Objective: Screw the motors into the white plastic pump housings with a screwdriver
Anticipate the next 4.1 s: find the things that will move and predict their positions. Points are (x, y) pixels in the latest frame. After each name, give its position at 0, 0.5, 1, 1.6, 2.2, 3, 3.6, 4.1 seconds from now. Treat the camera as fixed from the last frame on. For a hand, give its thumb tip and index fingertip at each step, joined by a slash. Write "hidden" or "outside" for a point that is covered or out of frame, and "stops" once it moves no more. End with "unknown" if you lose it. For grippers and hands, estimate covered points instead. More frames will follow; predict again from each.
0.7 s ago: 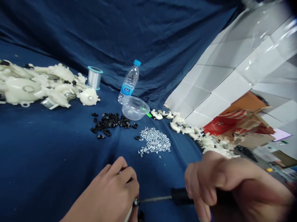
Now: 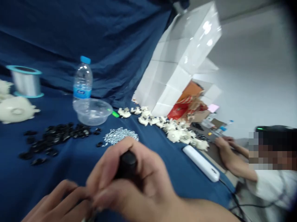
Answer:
small silver screw: hidden hidden (92, 219) outside outside outside outside outside

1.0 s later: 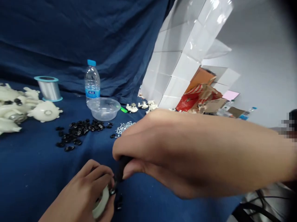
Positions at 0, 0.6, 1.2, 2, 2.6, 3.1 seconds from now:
black-handled screwdriver: (121, 168) (119, 167) (120, 168) (110, 173) (110, 167) (104, 168)
small silver screw: (112, 191) (108, 194) (107, 196) (106, 196) (105, 195) (102, 193)
right hand: (137, 165)/(145, 172) (142, 162)/(133, 167) (130, 161)/(124, 163) (121, 172)/(96, 186) (110, 164)/(105, 150) (115, 158)/(97, 155)

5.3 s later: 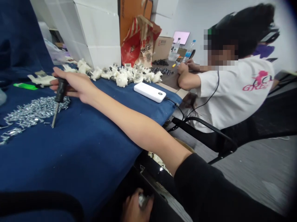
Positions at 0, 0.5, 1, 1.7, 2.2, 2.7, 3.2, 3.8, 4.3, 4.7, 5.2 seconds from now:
black-handled screwdriver: (59, 99) (63, 96) (86, 94) (85, 97) (84, 100) (83, 100) (80, 102) (13, 112) (21, 125) (43, 122) (28, 123)
white plastic pump housing: hidden hidden hidden hidden hidden hidden hidden outside (20, 151) (43, 145) (30, 148)
small black plastic clip: hidden hidden hidden hidden hidden hidden hidden hidden outside outside (6, 152)
left hand: (161, 201)/(158, 192) (132, 184)/(135, 172) outside outside unknown
right hand: (51, 67)/(52, 75) (56, 64)/(53, 72) (58, 68)/(61, 74) (52, 73)/(56, 79) (47, 76)/(53, 83) (46, 77)/(50, 87) (43, 75)/(46, 88) outside outside/(2, 146) (30, 147)/(31, 137) outside/(9, 142)

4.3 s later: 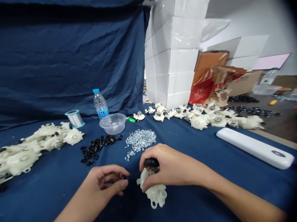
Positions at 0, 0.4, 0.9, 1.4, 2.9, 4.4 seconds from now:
black-handled screwdriver: (151, 163) (152, 159) (153, 161) (152, 162) (158, 144) (150, 168)
white plastic pump housing: (154, 187) (151, 181) (154, 185) (153, 188) (159, 193) (159, 193)
small black plastic clip: (124, 178) (132, 174) (136, 177) hidden (141, 188) (138, 187)
small silver screw: hidden hidden hidden hidden (141, 152) (138, 186)
left hand: (131, 181)/(129, 176) (145, 180)/(136, 173) (138, 183)/(136, 176) (134, 180)/(136, 172) (142, 189)/(146, 195) (140, 188)/(141, 186)
right hand: (141, 193)/(141, 174) (144, 178)/(144, 169) (143, 186)/(143, 173) (142, 190)/(142, 173) (142, 164)/(144, 158) (141, 187)/(136, 189)

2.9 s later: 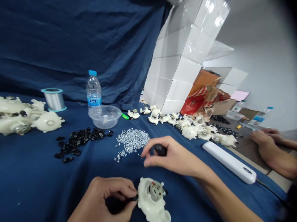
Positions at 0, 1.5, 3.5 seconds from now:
black-handled screwdriver: (160, 150) (151, 177) (178, 175)
small silver screw: (140, 155) (134, 198) (136, 195)
left hand: (136, 199)/(139, 207) (134, 199)/(134, 196) (134, 193)/(130, 192)
right hand: (139, 170)/(141, 163) (136, 198)/(131, 201) (209, 171)/(182, 164)

